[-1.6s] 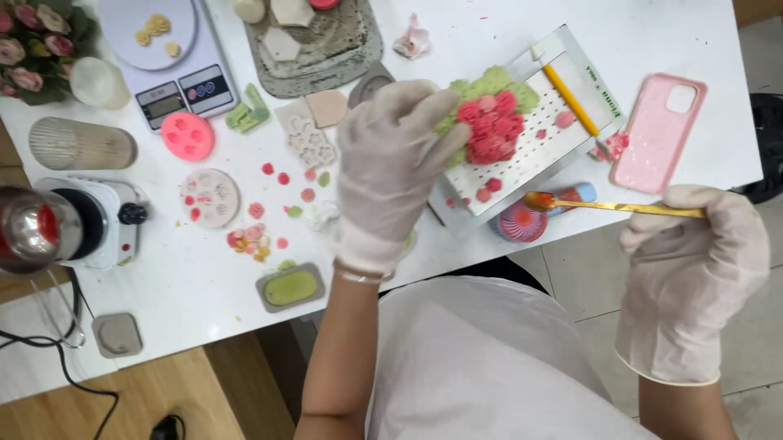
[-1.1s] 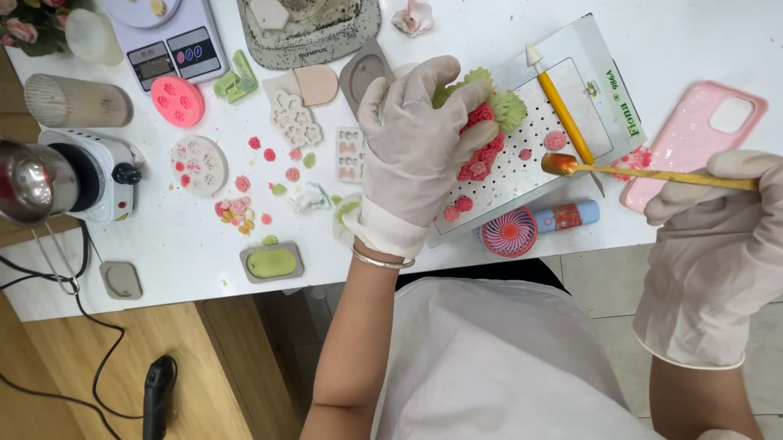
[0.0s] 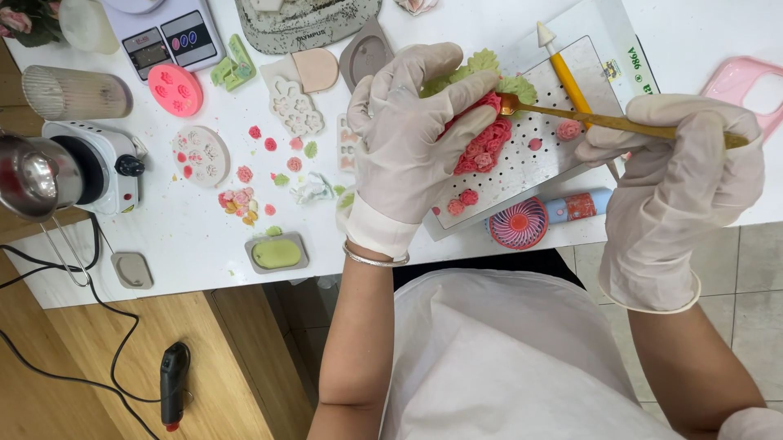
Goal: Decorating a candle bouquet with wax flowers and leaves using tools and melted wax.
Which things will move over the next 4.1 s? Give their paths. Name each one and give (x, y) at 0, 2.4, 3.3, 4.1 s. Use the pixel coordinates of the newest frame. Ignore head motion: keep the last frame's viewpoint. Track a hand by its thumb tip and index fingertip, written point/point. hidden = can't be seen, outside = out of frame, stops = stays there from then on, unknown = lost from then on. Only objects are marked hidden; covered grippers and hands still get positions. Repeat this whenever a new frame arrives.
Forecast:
long gold spoon: (621, 123) hidden (606, 172) (107, 191)
left hand: (491, 118)/(493, 78) (485, 125)/(475, 80) (451, 132)/(430, 77) (168, 323)/(156, 312)

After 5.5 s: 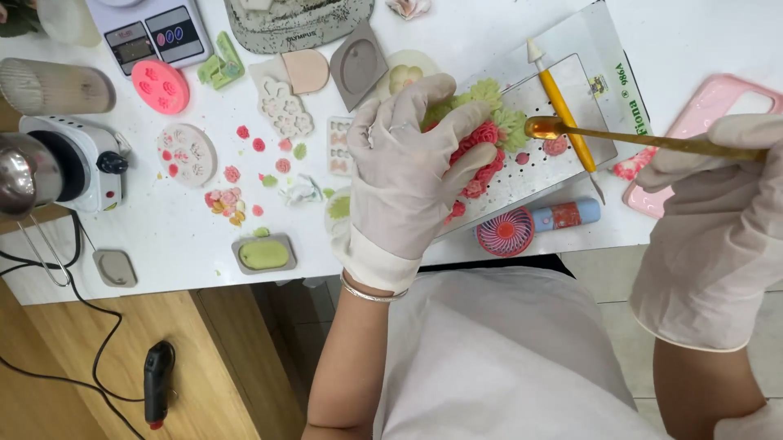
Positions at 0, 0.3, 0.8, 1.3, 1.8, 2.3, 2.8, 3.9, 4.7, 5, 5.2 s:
long gold spoon: hidden (625, 139) (601, 142) (606, 163) (604, 134) (612, 151) (563, 189) (579, 211) (11, 191) (8, 207) outside
left hand: (492, 151)/(484, 106) (493, 150)/(486, 106) (490, 151)/(485, 107) (490, 152)/(485, 107) (489, 155)/(477, 105) (446, 165)/(428, 125) (411, 190)/(411, 167) (384, 222)/(378, 200) (137, 348)/(111, 342) (118, 340)/(93, 324) (101, 306)/(67, 284)

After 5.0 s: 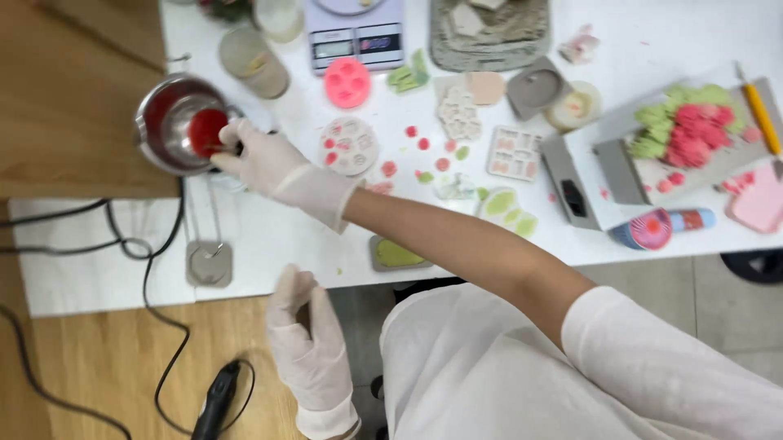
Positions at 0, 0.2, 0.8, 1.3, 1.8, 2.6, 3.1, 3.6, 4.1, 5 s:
long gold spoon: (218, 148) (232, 140) hidden hidden hidden hidden hidden hidden hidden hidden
yellow-handled sculpting tool: (761, 116) (761, 116) (708, 97) outside outside outside outside outside outside outside
left hand: (335, 292)/(315, 269) (372, 232)/(339, 205) (724, 89)/(658, 23) (711, 81)/(658, 23) (708, 74)/(663, 19) (711, 74)/(666, 27) stops
right hand: (227, 158)/(237, 145) (396, 168)/(388, 142) (737, 98)/(753, 80) outside outside (760, 97)/(775, 97) (756, 95)/(774, 89) (747, 96)/(768, 94) (751, 93)/(771, 89) (761, 86)/outside

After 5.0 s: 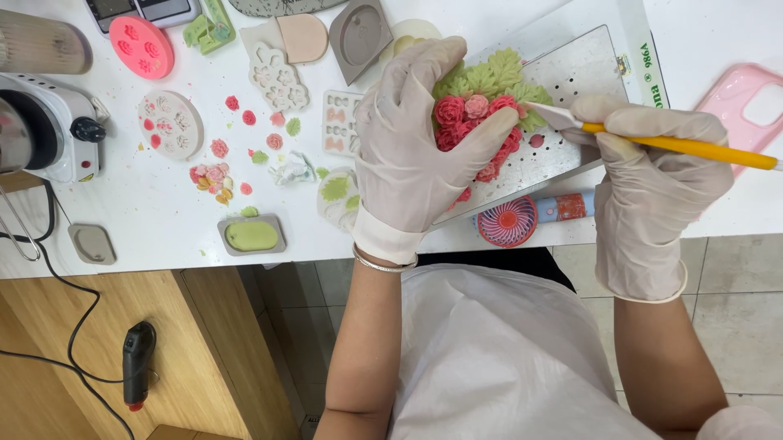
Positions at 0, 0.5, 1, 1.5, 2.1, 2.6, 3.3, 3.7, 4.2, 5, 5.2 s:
yellow-handled sculpting tool: (675, 144) (672, 142) (673, 140) (675, 140) (676, 139) (685, 148) (656, 164) (670, 167) (661, 160) (663, 161) (675, 164)
right hand: (602, 125)/(635, 120) (595, 126)/(630, 117) (594, 125)/(625, 119) (596, 127)/(627, 122) (595, 124)/(627, 122) (597, 129)/(627, 128) (588, 135)/(618, 138) (591, 131)/(618, 135) (591, 129)/(618, 135) (588, 133)/(618, 133) (596, 133)/(623, 138)

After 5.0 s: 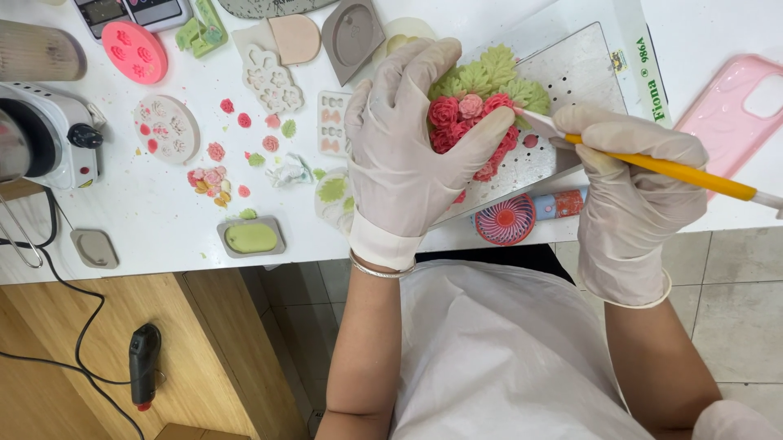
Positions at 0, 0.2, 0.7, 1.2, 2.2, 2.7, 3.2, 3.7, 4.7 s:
yellow-handled sculpting tool: (658, 165) (671, 168) (668, 160) (673, 161) (662, 164) (668, 165) stops

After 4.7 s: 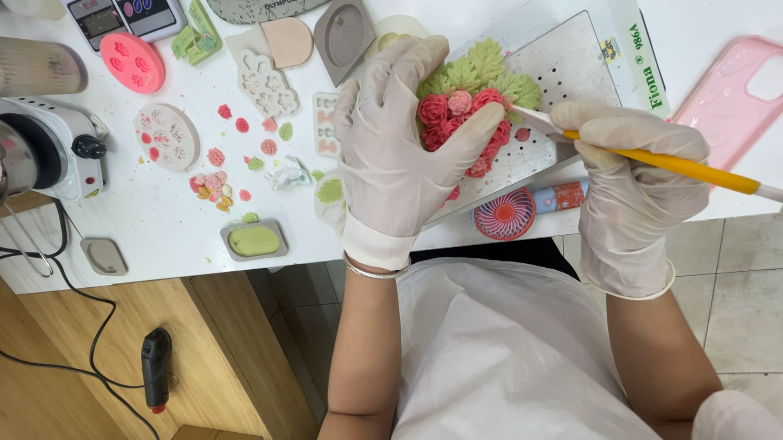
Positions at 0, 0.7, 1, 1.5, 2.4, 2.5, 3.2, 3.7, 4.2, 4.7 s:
yellow-handled sculpting tool: (658, 160) (662, 151) (660, 149) (663, 148) (683, 132) (678, 134) (679, 131) (686, 120) (680, 112) (681, 116)
right hand: (577, 134)/(601, 130) (579, 126)/(602, 126) (577, 124)/(606, 123) (584, 126)/(617, 126) (596, 117)/(626, 118) (592, 114)/(625, 114) (589, 114)/(623, 113) (597, 102)/(632, 106) (589, 105)/(620, 103) (591, 108)/(620, 108)

